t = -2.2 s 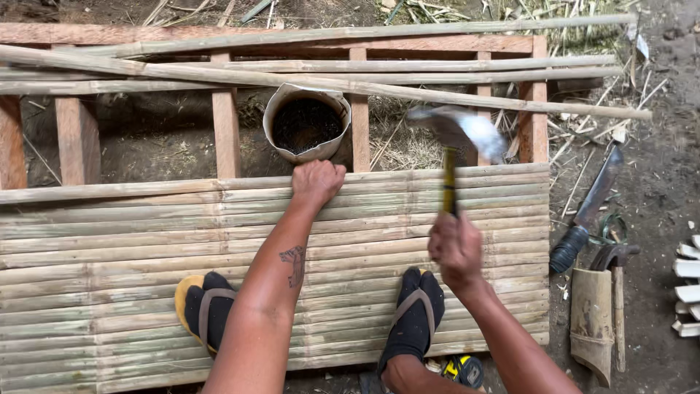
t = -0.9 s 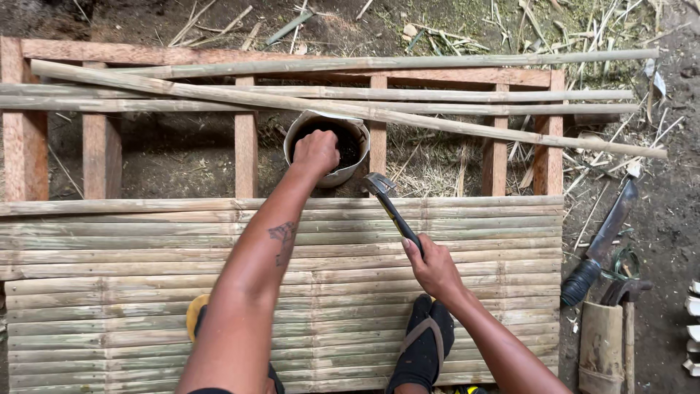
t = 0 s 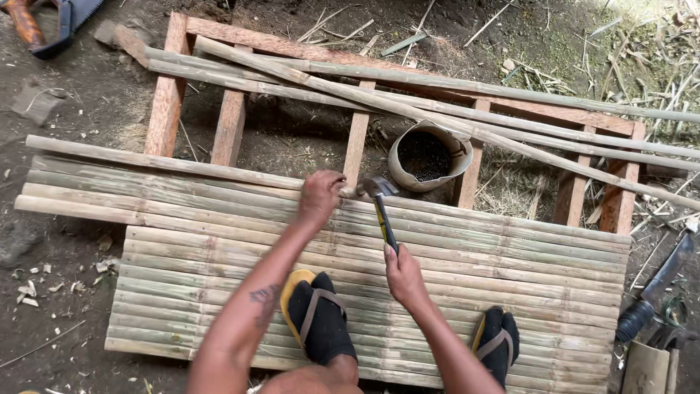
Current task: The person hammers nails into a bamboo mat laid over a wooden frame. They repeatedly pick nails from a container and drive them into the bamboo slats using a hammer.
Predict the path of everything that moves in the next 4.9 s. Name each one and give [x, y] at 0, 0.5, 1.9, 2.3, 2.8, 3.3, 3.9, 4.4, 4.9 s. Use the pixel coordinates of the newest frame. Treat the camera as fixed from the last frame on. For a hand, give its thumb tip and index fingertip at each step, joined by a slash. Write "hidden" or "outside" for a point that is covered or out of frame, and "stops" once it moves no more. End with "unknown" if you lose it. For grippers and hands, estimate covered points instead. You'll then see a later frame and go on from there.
claw hammer with yellow and black handle: [382, 214] [372, 207] [365, 204] [377, 213] [453, 203] [448, 195] [343, 202] [240, 169] [229, 180]
left hand: [343, 182]/[346, 179] [351, 183]/[352, 184] [326, 175]/[318, 179] [326, 181]/[320, 170] [424, 164]/[424, 164] [431, 152]/[426, 150] [287, 144]/[277, 126] [180, 172]/[177, 167] [205, 165]/[206, 158]
right hand: [386, 242]/[391, 253] [378, 238]/[388, 250] [380, 230]/[379, 229] [384, 238]/[386, 247] [440, 229]/[428, 242] [438, 222]/[428, 235] [350, 232]/[357, 235] [257, 190]/[274, 191] [248, 205]/[264, 213]

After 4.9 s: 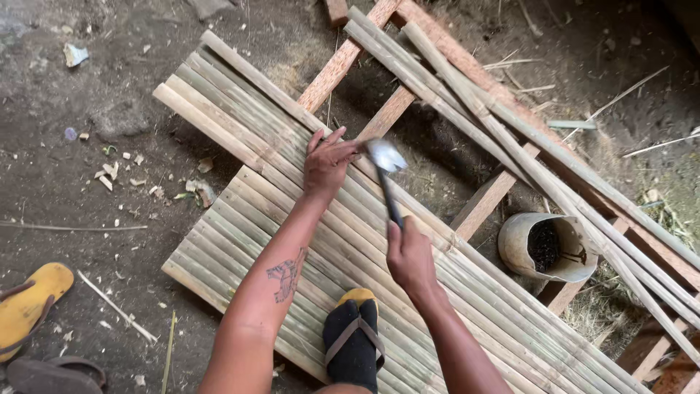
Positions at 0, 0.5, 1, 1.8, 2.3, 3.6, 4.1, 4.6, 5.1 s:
claw hammer with yellow and black handle: [387, 190] [391, 210] [387, 178] [384, 202] [514, 306] [516, 294] [314, 178] [321, 143] [296, 128]
left hand: [352, 155]/[359, 150] [354, 119]/[335, 141] [352, 107]/[338, 126] [349, 114]/[335, 131] [505, 211]/[510, 213] [554, 217]/[533, 228] [261, 121]/[261, 117] [283, 115]/[283, 110] [281, 119]/[284, 116]
right hand: [396, 226]/[396, 239] [395, 242]/[399, 260] [387, 219]/[388, 226] [378, 229]/[379, 234] [489, 334]/[474, 340] [495, 317]/[480, 322] [337, 212]/[352, 202] [328, 171]/[345, 192] [310, 167]/[324, 188]

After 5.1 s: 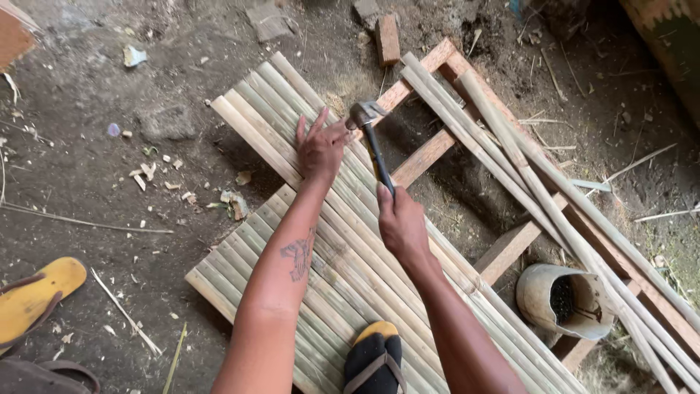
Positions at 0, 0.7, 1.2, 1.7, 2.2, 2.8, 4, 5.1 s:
claw hammer with yellow and black handle: [373, 149] [373, 147] [392, 185] [487, 378] outside outside stops
long greenish bamboo slat: [641, 277] [641, 277] [641, 277] [641, 277] [641, 277] [641, 277] [656, 308] [546, 391]
left hand: [347, 135]/[349, 133] [327, 134]/[327, 102] [325, 130]/[322, 102] [508, 221]/[501, 216] [529, 338]/[525, 321] [531, 349]/[523, 330] [653, 372]/[651, 364] [543, 301]/[538, 293]
right hand: [383, 189]/[389, 211] [379, 183]/[389, 202] [407, 220]/[418, 236] outside outside outside [685, 343]/[684, 346] [570, 372]/[560, 365]

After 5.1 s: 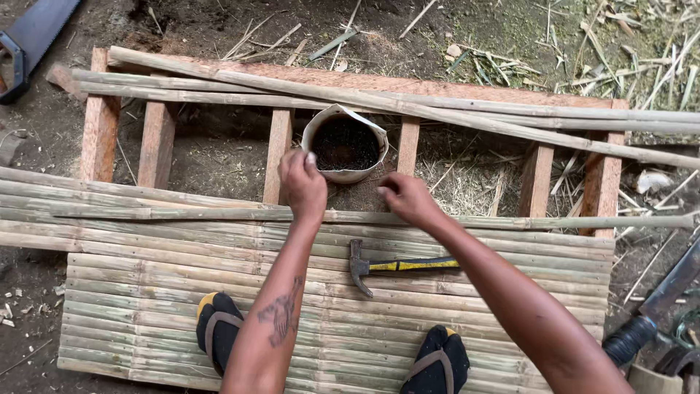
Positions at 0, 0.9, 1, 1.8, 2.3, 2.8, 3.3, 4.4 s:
claw hammer with yellow and black handle: [399, 266] [392, 272] [422, 278] [626, 239] [614, 240] [644, 279] [607, 288] [633, 308]
long greenish bamboo slat: [377, 219] [355, 217] [374, 222] [460, 235] [499, 236] [517, 237] [509, 236] [509, 237]
left hand: [310, 159]/[310, 156] [414, 208]/[416, 202] [446, 209]/[448, 204] [497, 215]/[492, 213] [632, 240]/[631, 235] [640, 249]/[637, 248] [631, 251]/[633, 249] [618, 251]/[628, 237]
right hand: [379, 189]/[380, 189] [423, 294]/[416, 265] [458, 294]/[456, 266] [639, 257]/[645, 260] [637, 252]/[642, 258] [694, 310]/[686, 302] [678, 330]/[664, 339] [697, 336]/[670, 337]

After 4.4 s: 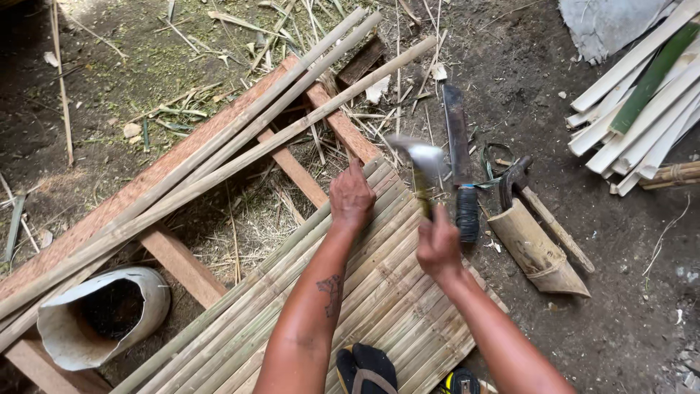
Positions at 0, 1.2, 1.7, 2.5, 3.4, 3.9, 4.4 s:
claw hammer with yellow and black handle: [423, 192] [155, 346] [292, 263] [360, 241] [370, 234] [379, 220] [408, 215]
long greenish bamboo slat: [262, 273] outside outside [199, 337] [205, 335] [198, 342] [194, 328]
left hand: [360, 180]/[355, 163] [106, 332]/[102, 331] [240, 258]/[241, 254] [318, 216]/[319, 212] [310, 227]/[311, 242] [311, 226]/[310, 234] [307, 220]/[305, 243]
right hand: [422, 218]/[422, 224] [184, 365]/[210, 353] [315, 298]/[325, 297] [376, 284]/[379, 287] [389, 280]/[396, 288] [393, 288]/[395, 279] [401, 287]/[395, 281]

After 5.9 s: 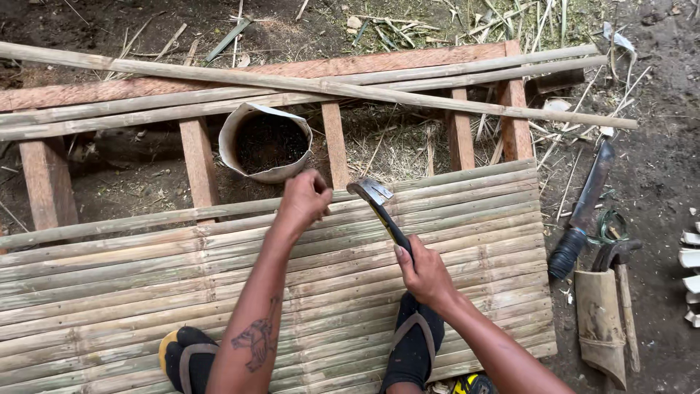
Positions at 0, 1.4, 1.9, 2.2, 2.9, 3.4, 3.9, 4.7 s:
claw hammer with yellow and black handle: [387, 221] [397, 218] [393, 219] [392, 206] [422, 216] [374, 213] [363, 208] [325, 211]
left hand: [329, 192]/[326, 193] [325, 177]/[316, 192] [313, 174]/[298, 199] [313, 175]/[303, 200] [313, 174]/[306, 197] [312, 171]/[306, 195] [295, 141]/[290, 137] [190, 187]/[196, 182]
right hand: [397, 246]/[405, 253] [407, 248]/[410, 260] [403, 246]/[408, 260] [406, 241]/[408, 258] [402, 247]/[399, 243] [382, 237]/[393, 244] [373, 234]/[385, 240] [356, 234]/[379, 233]

